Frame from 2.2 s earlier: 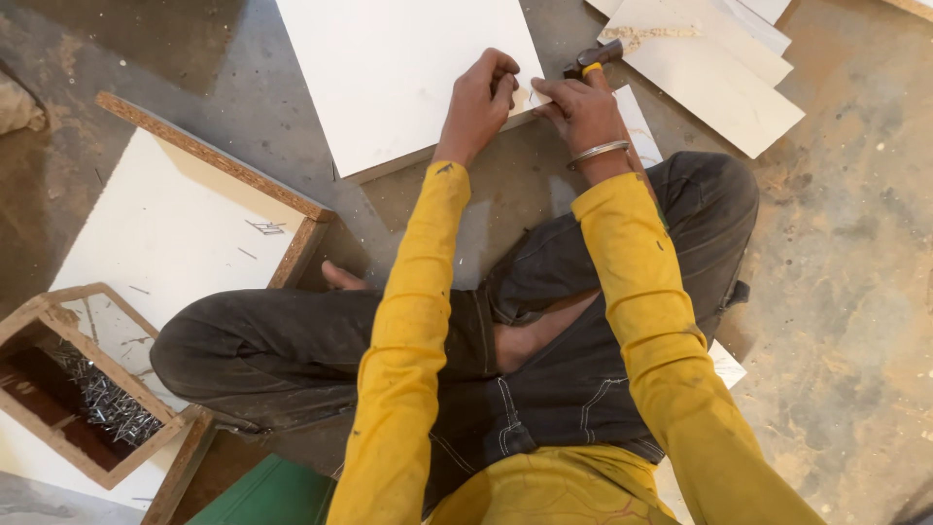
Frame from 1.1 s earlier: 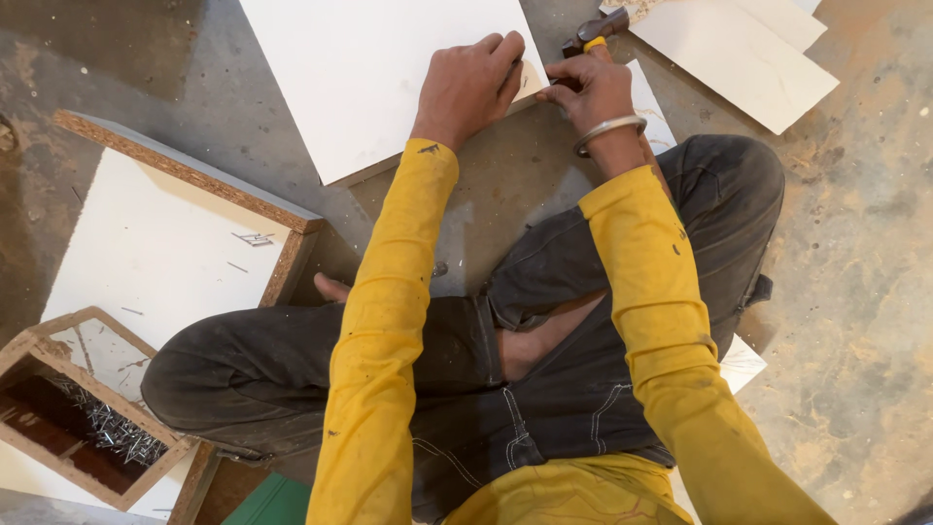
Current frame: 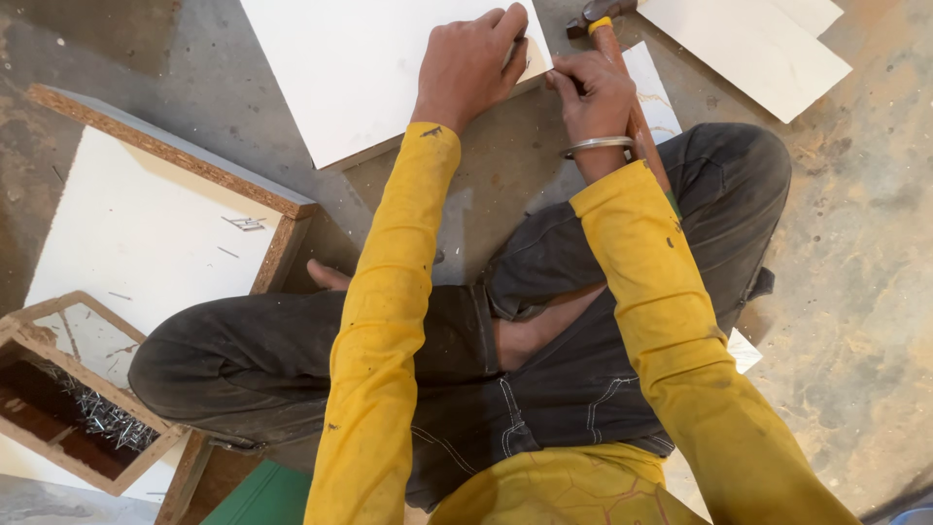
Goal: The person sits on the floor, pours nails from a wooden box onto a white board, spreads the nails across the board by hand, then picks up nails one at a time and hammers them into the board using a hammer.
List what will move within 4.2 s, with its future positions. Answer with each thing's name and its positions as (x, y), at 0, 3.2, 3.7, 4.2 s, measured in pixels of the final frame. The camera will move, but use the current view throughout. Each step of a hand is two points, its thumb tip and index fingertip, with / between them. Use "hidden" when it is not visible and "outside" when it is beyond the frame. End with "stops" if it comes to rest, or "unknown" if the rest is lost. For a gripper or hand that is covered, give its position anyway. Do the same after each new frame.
hammer with wooden handle and yellow band: (620, 73) hidden (606, 141) (582, 164)
right hand: (554, 73)/(559, 62) (719, 75)/(725, 50) (617, 166)/(632, 127) (561, 83)/(552, 53)

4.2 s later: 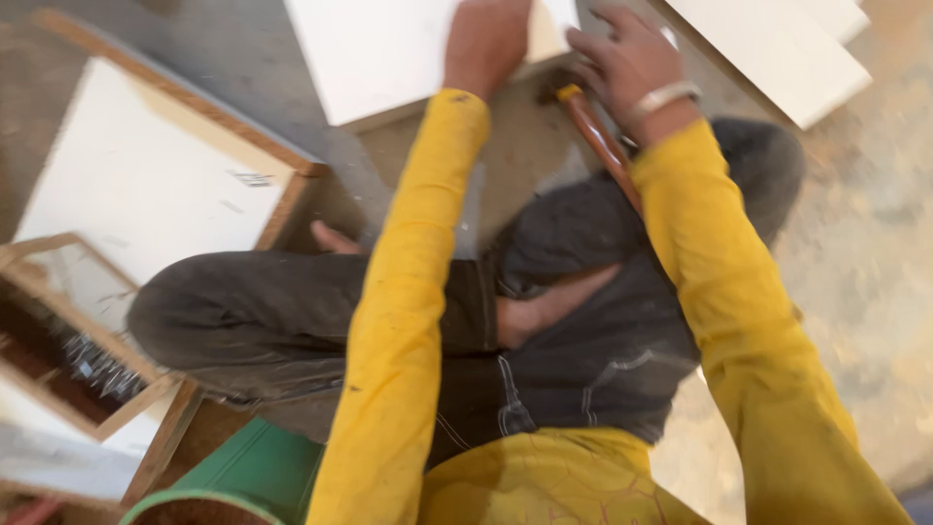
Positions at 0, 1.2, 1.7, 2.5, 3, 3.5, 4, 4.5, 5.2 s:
hammer with wooden handle and yellow band: (601, 143) (601, 143) (601, 143) (601, 143) (604, 135) (642, 142) (631, 92) (622, 93) (636, 86)
small steel nail: hidden hidden (528, 40) (554, 32) stops
left hand: (524, 5)/outside (290, 81)/(288, 80) (520, 40)/(525, 26) (546, 39)/(543, 34) (550, 44)/(548, 37) (551, 43)/(551, 38) stops
right hand: (582, 67)/(576, 35) (587, 73)/(574, 43) (580, 60)/(576, 48) (580, 66)/(577, 59) (588, 200)/(615, 138) (638, 198)/(653, 198) (620, 139)/(648, 124) (617, 140)/(641, 124) (622, 130)/(651, 106)

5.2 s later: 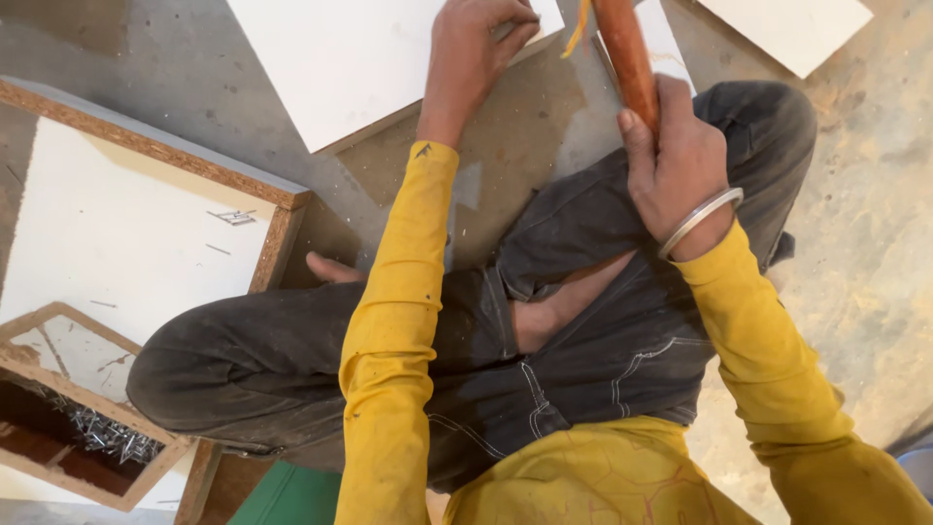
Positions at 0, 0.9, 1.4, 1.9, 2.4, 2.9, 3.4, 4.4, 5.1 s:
hammer with wooden handle and yellow band: (630, 66) (621, 36) (647, 80) stops
large white laminated board: (353, 55) (353, 55) (353, 55) (353, 55) (353, 55) (420, 43) (416, 50) (406, 57) (409, 62)
left hand: (535, 26)/(526, 17) (493, 4)/outside (519, 56)/(522, 14) (516, 54)/outside (389, 55)/(329, 17) (299, 54)/(292, 64) (287, 57)/(287, 59) (294, 55)/(272, 65) (295, 54)/(273, 65)
right hand: (618, 112)/(645, 82) (585, 59)/(602, 4) (559, 36)/(559, 16) (556, 37)/(561, 25) (541, 45)/(557, 19) (542, 32)/(551, 9) (544, 31)/(555, 11) (553, 24)/(564, 12) (556, 21)/(561, 13)

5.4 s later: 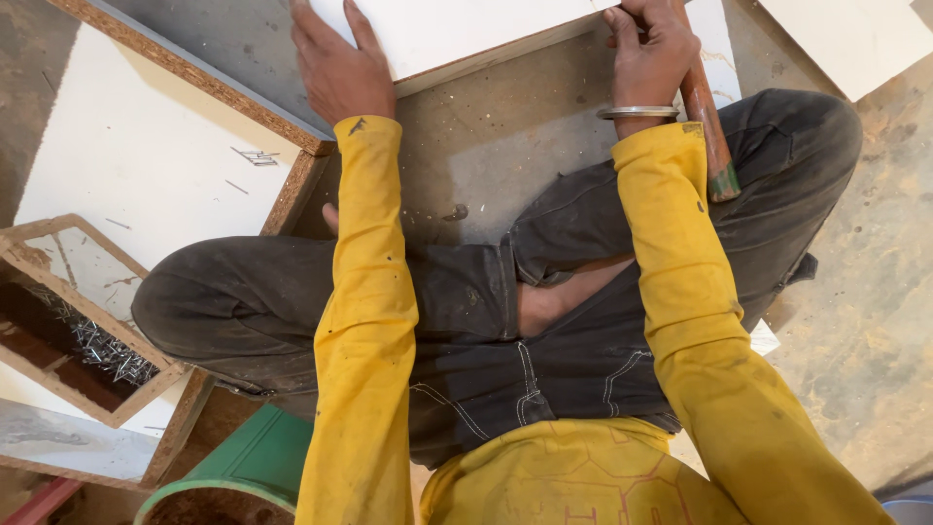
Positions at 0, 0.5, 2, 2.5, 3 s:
hammer with wooden handle and yellow band: (697, 90) (697, 90) (698, 0) (654, 38) (645, 33)
large white laminated board: (459, 23) (471, 17) (404, 16) stops
left hand: (349, 7)/outside outside unknown
right hand: (613, 7)/(618, 4) (615, 6)/(622, 4) (687, 32)/(694, 28) (651, 55)/(677, 30) (644, 46)/(674, 21)

